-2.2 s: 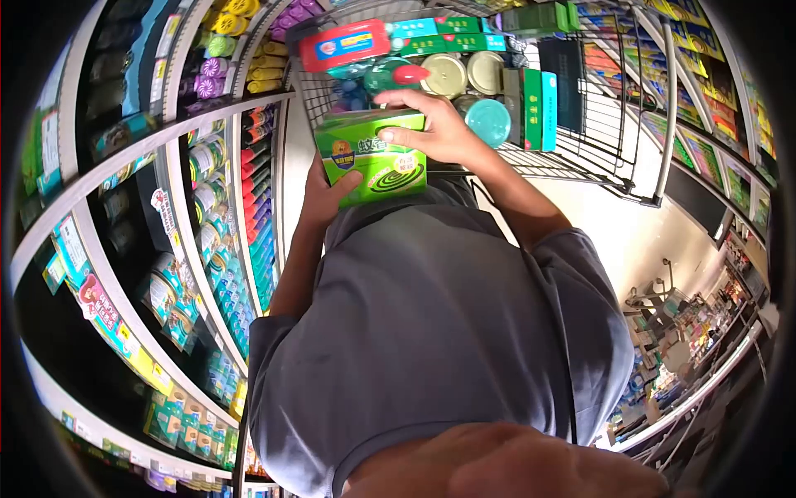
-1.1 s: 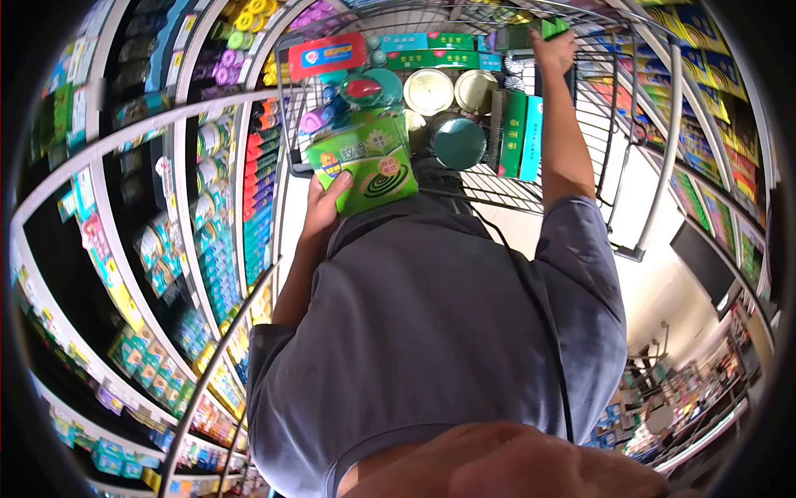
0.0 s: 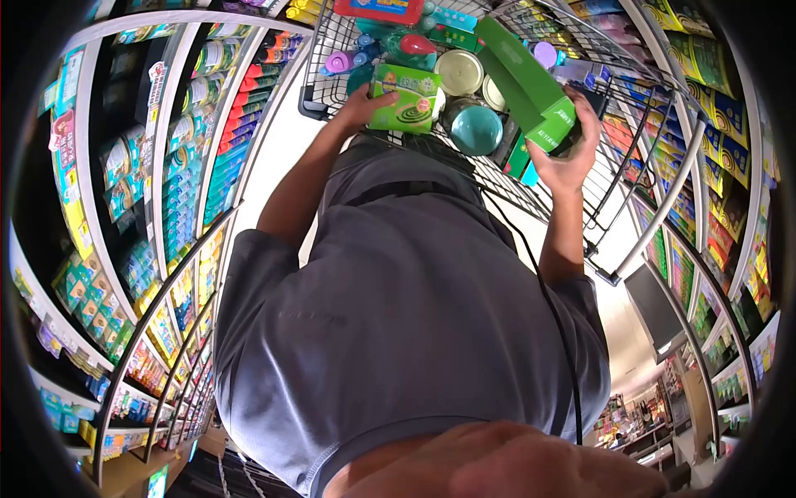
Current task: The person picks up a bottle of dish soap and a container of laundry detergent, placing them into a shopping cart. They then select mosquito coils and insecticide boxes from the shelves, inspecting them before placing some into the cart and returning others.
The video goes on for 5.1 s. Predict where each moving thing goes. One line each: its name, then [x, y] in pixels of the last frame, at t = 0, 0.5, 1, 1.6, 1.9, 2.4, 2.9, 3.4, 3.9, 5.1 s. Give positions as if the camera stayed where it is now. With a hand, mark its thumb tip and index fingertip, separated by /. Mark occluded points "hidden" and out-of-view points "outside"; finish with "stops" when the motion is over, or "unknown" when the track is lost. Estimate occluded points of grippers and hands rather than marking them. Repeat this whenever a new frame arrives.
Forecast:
light green mosquito coil box: [404, 100] [397, 99] [383, 97] [365, 97] stops
tall green insecticide box: [537, 90] [490, 86] [298, 70] outside [167, 20] hidden hidden hidden hidden hidden
tall green insecticide box: [516, 77] [471, 102] [277, 97] [160, 30] [151, 36] [138, 49] [147, 60] [157, 58] [148, 66] hidden
left hand: [396, 95]/[391, 90] [383, 92]/[359, 78] [227, 72]/[278, 32] [172, 58]/[190, 28] [157, 71]/[171, 25] [137, 89]/[154, 39] [148, 105]/[158, 64] [161, 108]/[168, 75] [152, 115]/[159, 81] [109, 58]/[112, 18]
right hand: [527, 128]/[574, 100] [506, 161]/[537, 137] [346, 106]/[295, 86] [154, 56]/[179, 8] [147, 64]/[163, 0] unknown

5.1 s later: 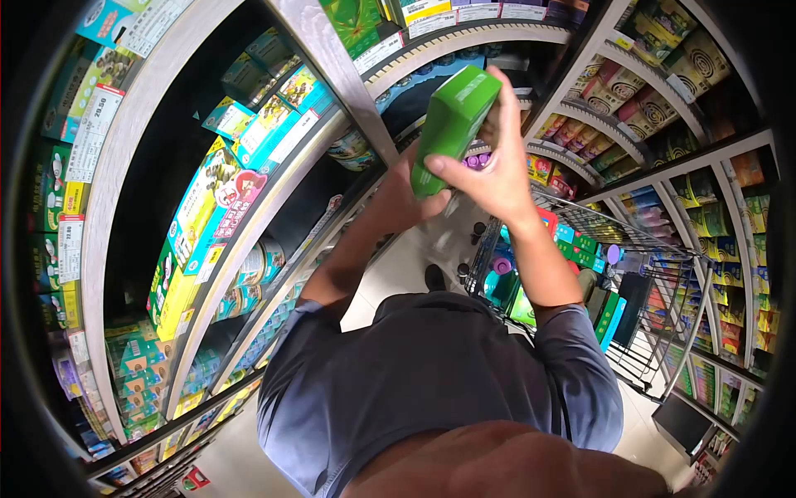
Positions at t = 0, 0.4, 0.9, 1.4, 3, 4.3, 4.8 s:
tall green insecticide box: [453, 129] [485, 35] [403, 9] [374, 14] hidden hidden hidden
left hand: [443, 196]/[443, 144] [305, 97]/[298, 81] [313, 9]/[282, 10] outside unknown
right hand: [427, 162]/[484, 69] [489, 12]/outside outside outside unknown

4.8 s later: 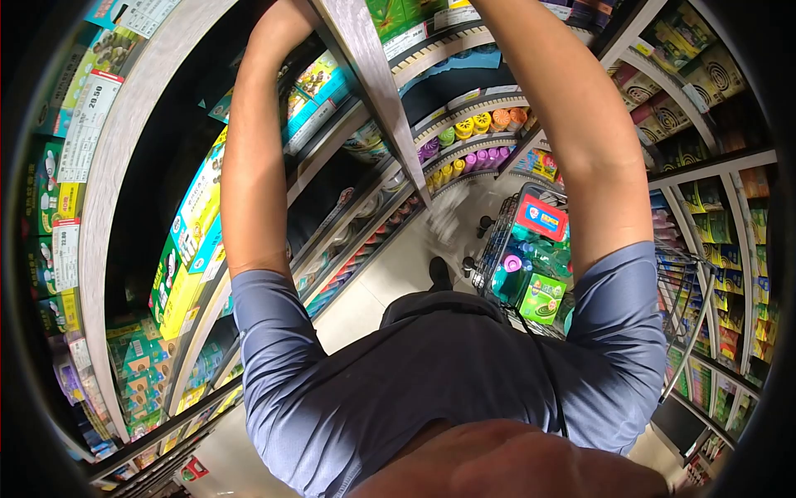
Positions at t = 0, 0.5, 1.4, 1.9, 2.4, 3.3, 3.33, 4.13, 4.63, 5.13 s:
wire shopping cart: [585, 280] [585, 280] [593, 292] [598, 296] [601, 287] [564, 291] [560, 291] [574, 288] [580, 286] [581, 287]

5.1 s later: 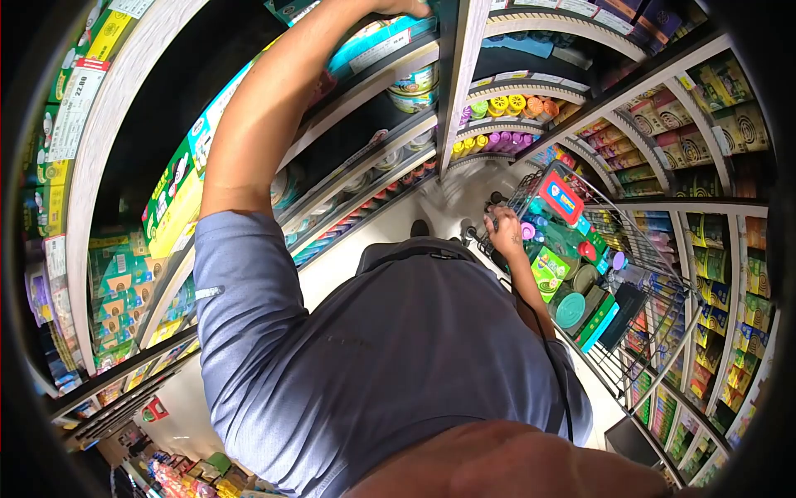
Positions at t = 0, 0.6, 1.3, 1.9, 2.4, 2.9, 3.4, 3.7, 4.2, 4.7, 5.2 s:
left hand: [417, 9]/outside [413, 13]/outside [440, 10]/outside [430, 4]/outside outside outside outside outside outside outside outside
right hand: [486, 219]/[491, 209] [491, 220]/[496, 212] [488, 226]/[493, 220] [491, 226]/[495, 222] [512, 182]/[515, 170] outside outside outside outside outside [520, 118]/[523, 117]

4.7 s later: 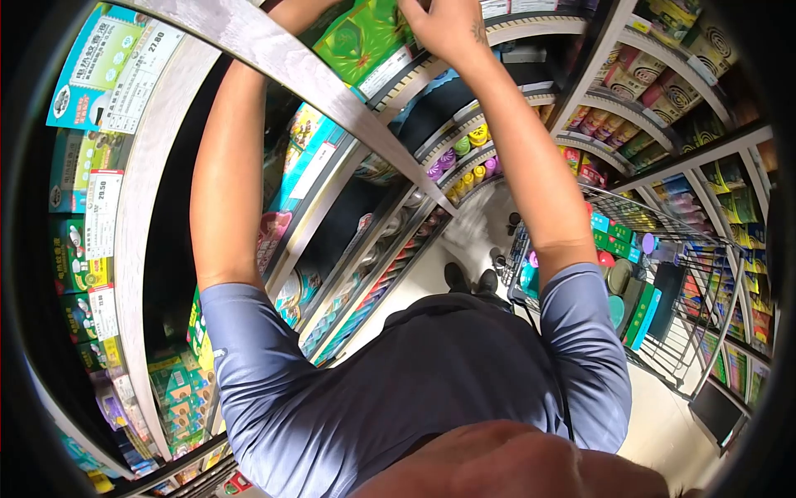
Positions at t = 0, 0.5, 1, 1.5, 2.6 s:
wire shopping cart: [622, 274] [622, 274] [614, 283] [623, 266] [640, 223]
left hand: outside [283, 49]/[272, 52] [383, 225]/[364, 193] [446, 224]/[449, 199] [515, 147]/[514, 128]
right hand: outside [477, 166]/[481, 161] [499, 241]/[505, 238] [504, 231]/[509, 228] [537, 184]/[541, 186]

